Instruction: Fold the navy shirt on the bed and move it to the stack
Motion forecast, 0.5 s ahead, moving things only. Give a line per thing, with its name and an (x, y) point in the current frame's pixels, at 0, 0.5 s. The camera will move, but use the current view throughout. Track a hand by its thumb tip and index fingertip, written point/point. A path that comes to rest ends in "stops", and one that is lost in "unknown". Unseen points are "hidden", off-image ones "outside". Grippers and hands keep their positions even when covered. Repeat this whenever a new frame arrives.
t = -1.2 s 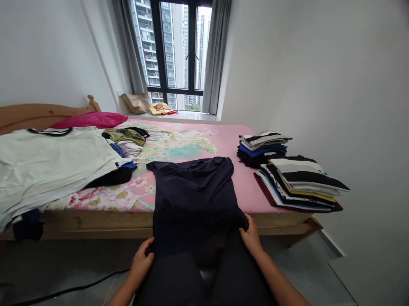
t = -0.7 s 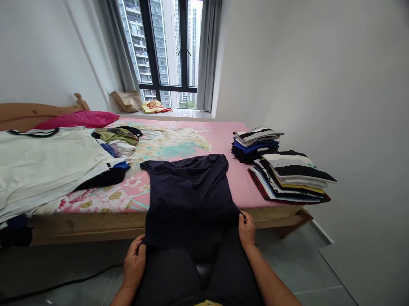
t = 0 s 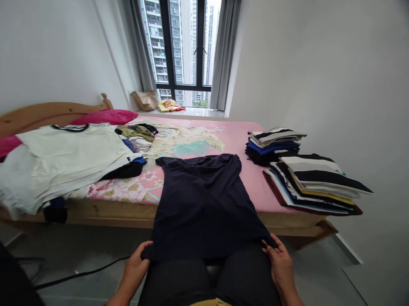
left hand: (149, 255)/(152, 242) (144, 241)/(142, 235)

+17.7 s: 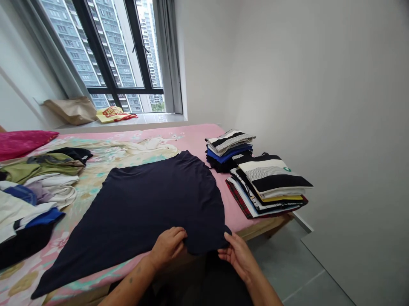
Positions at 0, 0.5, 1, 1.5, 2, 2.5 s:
left hand: (179, 241)/(187, 237) (192, 218)/(196, 212) (198, 220)/(201, 208) (200, 223)/(202, 208) stops
right hand: (223, 232)/(222, 233) (228, 214)/(228, 212) (225, 198)/(224, 203) (216, 179)/(219, 186) (214, 176)/(218, 180) (200, 180)/(200, 176)

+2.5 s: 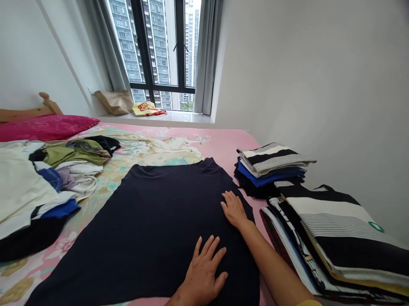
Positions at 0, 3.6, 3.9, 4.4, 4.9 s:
navy shirt: (171, 229) (163, 215) (170, 212) (169, 215) (171, 212)
left hand: (224, 276)/(228, 248) (230, 218)/(228, 205) (250, 229)/(248, 210) unknown
right hand: (228, 201)/(228, 194) (224, 175)/(223, 174) (235, 179)/(234, 180) (231, 174)/(230, 172) (225, 169)/(228, 166)

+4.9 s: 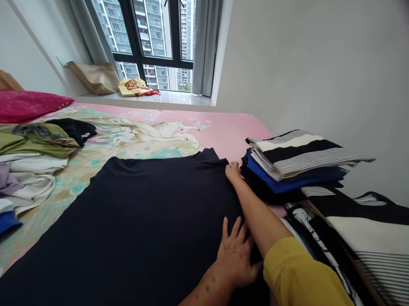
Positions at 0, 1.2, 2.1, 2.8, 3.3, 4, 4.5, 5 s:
navy shirt: (152, 229) (137, 264) (132, 285) (133, 293) (130, 302) outside outside outside
left hand: (266, 264)/(262, 228) outside outside outside outside outside outside outside
right hand: (228, 164)/(232, 160) (283, 237)/(277, 233) outside outside outside outside outside unknown

